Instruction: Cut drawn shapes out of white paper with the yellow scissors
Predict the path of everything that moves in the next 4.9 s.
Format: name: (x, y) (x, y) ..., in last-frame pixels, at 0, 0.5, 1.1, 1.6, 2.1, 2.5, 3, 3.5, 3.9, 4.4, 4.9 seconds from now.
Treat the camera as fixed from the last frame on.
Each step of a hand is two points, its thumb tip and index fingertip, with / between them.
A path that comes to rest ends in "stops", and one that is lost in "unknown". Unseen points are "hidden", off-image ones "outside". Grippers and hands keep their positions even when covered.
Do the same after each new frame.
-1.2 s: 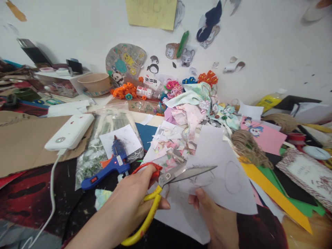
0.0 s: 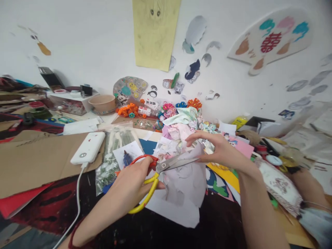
yellow and red handled scissors: (160, 168) (156, 136) (193, 110) (194, 114) (197, 114) (196, 114) (193, 110) (186, 104) (181, 100) (196, 111) (197, 114)
white paper with pencil-drawn shapes: (188, 173) (186, 144) (205, 123) (209, 123) (214, 125) (214, 125) (214, 127) (210, 117) (199, 125) (211, 125) (213, 123)
left hand: (160, 179)/(154, 170) (157, 148)/(150, 137) (194, 117)/(182, 111) (194, 122)/(186, 115) (197, 122)/(190, 114) (197, 123)/(190, 115) (197, 120)/(185, 114) (197, 107)/(186, 107) (190, 105)/(183, 105) (196, 115)/(185, 110) (195, 119)/(186, 114)
right hand: (194, 157)/(188, 139) (195, 130)/(196, 128) (223, 104)/(221, 103) (222, 106)/(222, 104) (225, 108)/(224, 106) (224, 108)/(227, 104) (225, 106)/(226, 104) (222, 104)/(222, 104) (214, 113)/(213, 110) (224, 105)/(221, 104) (225, 106)/(224, 104)

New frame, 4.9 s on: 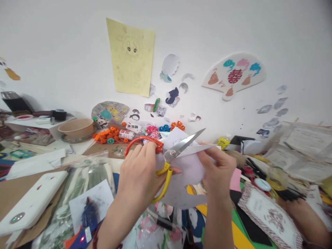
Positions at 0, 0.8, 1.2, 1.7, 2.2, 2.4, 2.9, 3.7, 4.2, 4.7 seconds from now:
white paper with pencil-drawn shapes: (186, 170) (187, 171) (187, 171) (186, 173) (185, 173) (185, 173) (186, 173) (189, 180) stops
left hand: (167, 161)/(156, 156) (170, 161)/(159, 155) (172, 160)/(160, 156) (172, 162)/(159, 159) (171, 162)/(159, 160) (171, 162)/(159, 161) (173, 163)/(160, 163) (177, 172)/(161, 165) (175, 170)/(160, 163) (177, 167)/(162, 164)
right hand: (197, 148)/(195, 146) (199, 148)/(195, 146) (198, 149)/(196, 146) (195, 149)/(195, 146) (195, 148)/(192, 147) (195, 148)/(192, 147) (196, 149)/(194, 148) (201, 152)/(201, 152) (202, 151)/(201, 150) (200, 151)/(200, 149)

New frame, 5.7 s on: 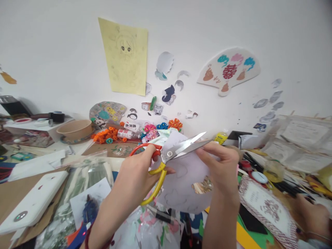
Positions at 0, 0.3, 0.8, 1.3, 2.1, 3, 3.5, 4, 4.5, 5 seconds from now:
yellow and red handled scissors: (166, 156) (166, 159) (158, 150) (140, 137) (100, 153) (131, 140) (136, 137) (128, 151) (101, 246) (121, 233)
white paper with pencil-drawn shapes: (186, 175) (189, 176) (186, 177) (174, 178) (191, 140) (203, 116) (201, 162) (177, 176) (163, 185) (174, 186)
left hand: (171, 169)/(155, 163) (174, 172)/(156, 163) (164, 159)/(147, 162) (159, 145)/(147, 148) (132, 139)/(124, 146) (161, 145)/(148, 150) (154, 149)/(147, 149) (140, 157)/(135, 159) outside/(101, 246) outside/(110, 243)
right hand: (195, 148)/(196, 149) (197, 151)/(197, 150) (194, 150)/(193, 150) (187, 145)/(192, 133) (154, 144)/(165, 129) (191, 152)/(192, 135) unknown

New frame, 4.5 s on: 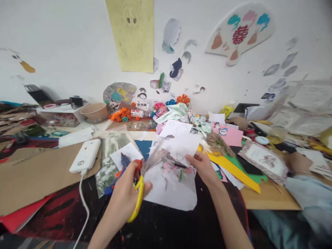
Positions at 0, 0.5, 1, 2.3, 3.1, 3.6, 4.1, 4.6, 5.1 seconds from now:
yellow and red handled scissors: (143, 172) (152, 170) (163, 171) (165, 170) (165, 170) (165, 169) (166, 169) stops
white paper with pencil-drawn shapes: (179, 140) (188, 139) (188, 144) stops
left hand: (146, 179)/(142, 172) (153, 180)/(146, 174) (163, 183)/(157, 173) (170, 181)/(159, 171) (167, 180)/(159, 170) (169, 178)/(159, 172) (167, 177)/(161, 171) (167, 178)/(162, 173) (167, 179)/(164, 173)
right hand: (187, 156)/(184, 152) (190, 149)/(190, 144) (189, 154)/(189, 149) stops

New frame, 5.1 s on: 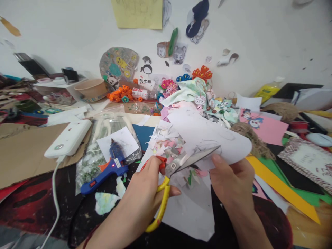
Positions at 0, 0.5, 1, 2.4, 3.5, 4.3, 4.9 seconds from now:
yellow and red handled scissors: (170, 170) (171, 170) (168, 171) (162, 174) (161, 178) stops
white paper with pencil-drawn shapes: (209, 138) (211, 138) (214, 137) (206, 140) (199, 138) stops
left hand: (167, 184)/(163, 175) (171, 184)/(163, 176) (167, 187)/(162, 172) (162, 188)/(155, 173) (161, 191)/(154, 180) stops
right hand: (210, 154)/(211, 143) (211, 153)/(212, 141) (215, 152)/(217, 138) (208, 156)/(209, 147) (210, 156)/(202, 147) (212, 156)/(204, 146) (212, 156)/(205, 145)

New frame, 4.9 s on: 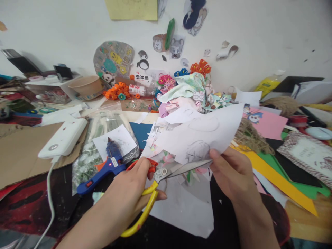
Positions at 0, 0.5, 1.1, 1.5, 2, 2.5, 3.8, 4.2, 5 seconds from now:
yellow and red handled scissors: (159, 175) (160, 175) (162, 175) (162, 175) (163, 173) (163, 172) (167, 160) (185, 167) (183, 164)
white paper with pencil-drawn shapes: (199, 136) (200, 135) (202, 136) (203, 136) (204, 135) (206, 133) (209, 141) (201, 141) (198, 138)
left hand: (159, 188)/(150, 179) (160, 186)/(151, 180) (163, 186)/(152, 183) (161, 185)/(153, 183) (168, 184)/(157, 182) (163, 186)/(158, 181) (186, 161)/(172, 168) (189, 167)/(178, 172) (192, 171)/(181, 172)
right hand: (211, 153)/(203, 142) (211, 152)/(205, 142) (215, 152)/(212, 140) (216, 152)/(214, 140) (216, 153)/(214, 141) (219, 150)/(214, 143) (210, 158)/(206, 146) (193, 165)/(196, 159) (195, 167)/(196, 169)

